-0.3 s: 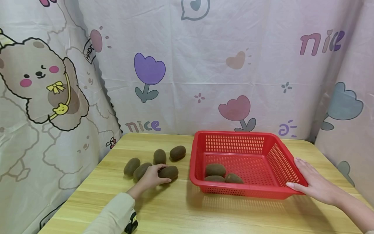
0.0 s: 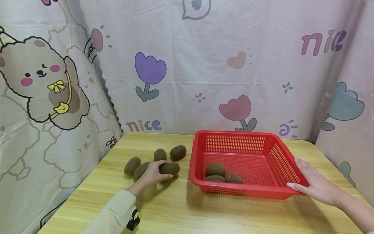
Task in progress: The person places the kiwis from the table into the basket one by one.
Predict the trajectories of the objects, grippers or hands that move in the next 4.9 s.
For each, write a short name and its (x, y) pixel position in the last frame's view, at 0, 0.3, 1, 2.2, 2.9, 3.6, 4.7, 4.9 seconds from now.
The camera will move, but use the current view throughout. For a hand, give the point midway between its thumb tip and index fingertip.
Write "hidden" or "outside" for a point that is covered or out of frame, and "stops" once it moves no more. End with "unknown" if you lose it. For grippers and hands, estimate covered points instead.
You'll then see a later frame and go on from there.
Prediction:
brown kiwi: (170, 169) (170, 164) (174, 155) (199, 148) (215, 155) (216, 158) (213, 154) (217, 158)
left hand: (167, 171) (167, 167) (171, 157) (198, 149) (212, 156) (213, 160) (208, 151) (203, 146)

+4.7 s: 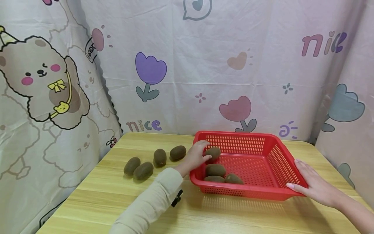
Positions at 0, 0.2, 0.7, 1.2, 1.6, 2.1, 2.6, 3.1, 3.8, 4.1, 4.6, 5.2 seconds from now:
brown kiwi: (178, 153) (178, 153) (178, 153) (179, 151) (180, 151) (179, 151) (179, 152) (180, 152) (182, 156) (182, 154) (179, 149) (178, 143)
left hand: (208, 151) (202, 146) (189, 144) (179, 147) (177, 149) (176, 151) (174, 152) (174, 153) (177, 157) (177, 155) (174, 149) (171, 144)

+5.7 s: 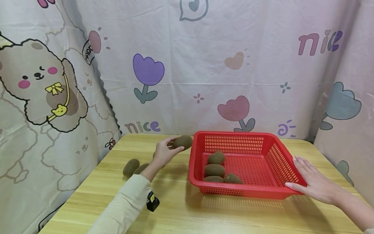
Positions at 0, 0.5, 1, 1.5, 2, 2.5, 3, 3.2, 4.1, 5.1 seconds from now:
brown kiwi: (182, 142) (194, 145) (209, 151) (224, 157) (231, 163) (231, 165) (245, 165) stops
left hand: (177, 143) (189, 146) (204, 152) (221, 157) (229, 163) (230, 164) (226, 160) (222, 156) (198, 145) (170, 150)

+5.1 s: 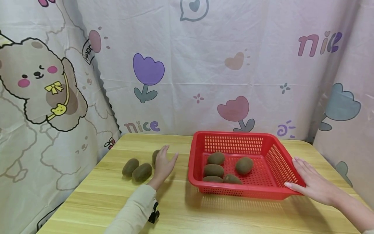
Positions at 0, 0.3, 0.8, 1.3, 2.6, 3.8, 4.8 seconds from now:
brown kiwi: (157, 157) (157, 157) (159, 157) (159, 157) (165, 153) (174, 148) (196, 146)
left hand: (169, 150) (165, 152) (160, 154) (156, 155) (161, 154) (169, 149) (193, 147)

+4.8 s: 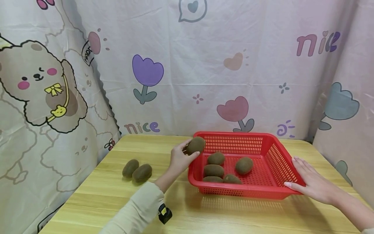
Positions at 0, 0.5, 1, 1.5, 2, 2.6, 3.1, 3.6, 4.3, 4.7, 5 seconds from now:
brown kiwi: (196, 146) (208, 151) (224, 156) (241, 164) (252, 168) (258, 178) (251, 178) stops
left hand: (192, 147) (206, 152) (223, 156) (239, 163) (252, 170) (259, 180) (257, 174) (252, 163) (245, 161) (236, 159) (228, 158)

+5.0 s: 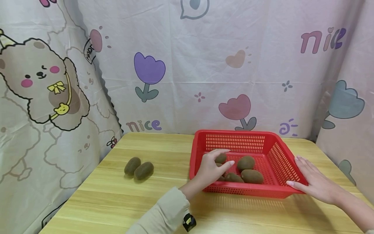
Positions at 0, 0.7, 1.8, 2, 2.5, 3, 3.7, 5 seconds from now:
brown kiwi: (144, 171) (144, 171) (144, 171) (144, 171) (145, 169) (145, 171) hidden (156, 172)
left hand: (230, 157) (203, 153) (165, 163) (159, 163) (143, 166) (140, 171) unknown

